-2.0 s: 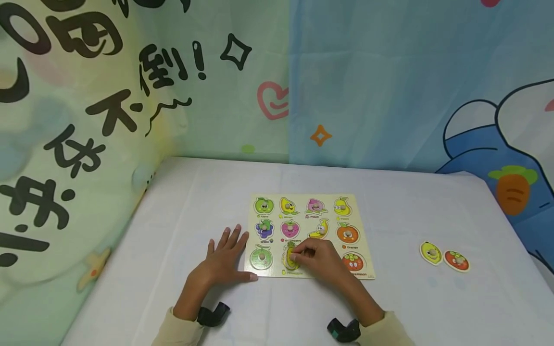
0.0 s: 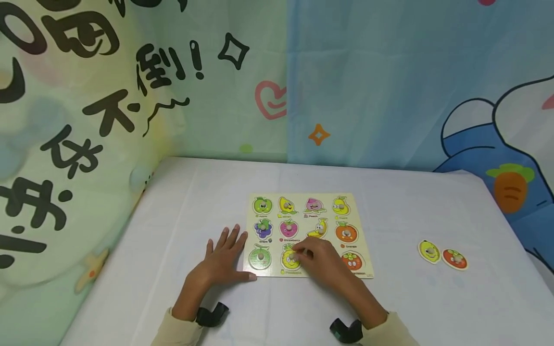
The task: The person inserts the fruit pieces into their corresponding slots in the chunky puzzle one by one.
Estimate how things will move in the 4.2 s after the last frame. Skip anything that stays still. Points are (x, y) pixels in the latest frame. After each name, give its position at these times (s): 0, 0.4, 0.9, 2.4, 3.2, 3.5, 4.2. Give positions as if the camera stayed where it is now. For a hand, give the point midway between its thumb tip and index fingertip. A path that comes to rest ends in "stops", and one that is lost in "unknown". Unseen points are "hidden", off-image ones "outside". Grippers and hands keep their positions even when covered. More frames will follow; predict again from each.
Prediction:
yellow lemon puzzle piece: (428, 251) (428, 251) (428, 251) (428, 251) (422, 251) (406, 245) (361, 244)
right hand: (304, 250) (324, 241) (354, 234) (437, 247) (430, 246) (415, 240) (370, 240)

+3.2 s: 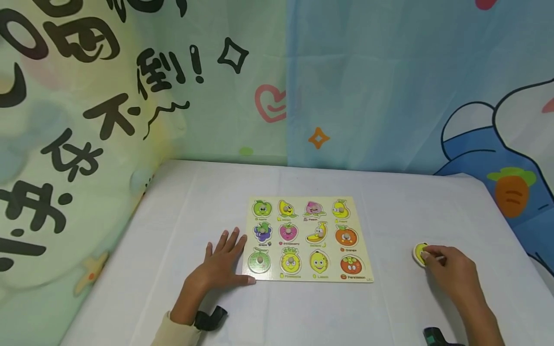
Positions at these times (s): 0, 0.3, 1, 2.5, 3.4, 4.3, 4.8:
yellow lemon puzzle piece: (422, 255) (406, 249) (361, 248) (319, 261) stops
right hand: (431, 250) (415, 244) (370, 244) (327, 258) (333, 250) (408, 228) (456, 241)

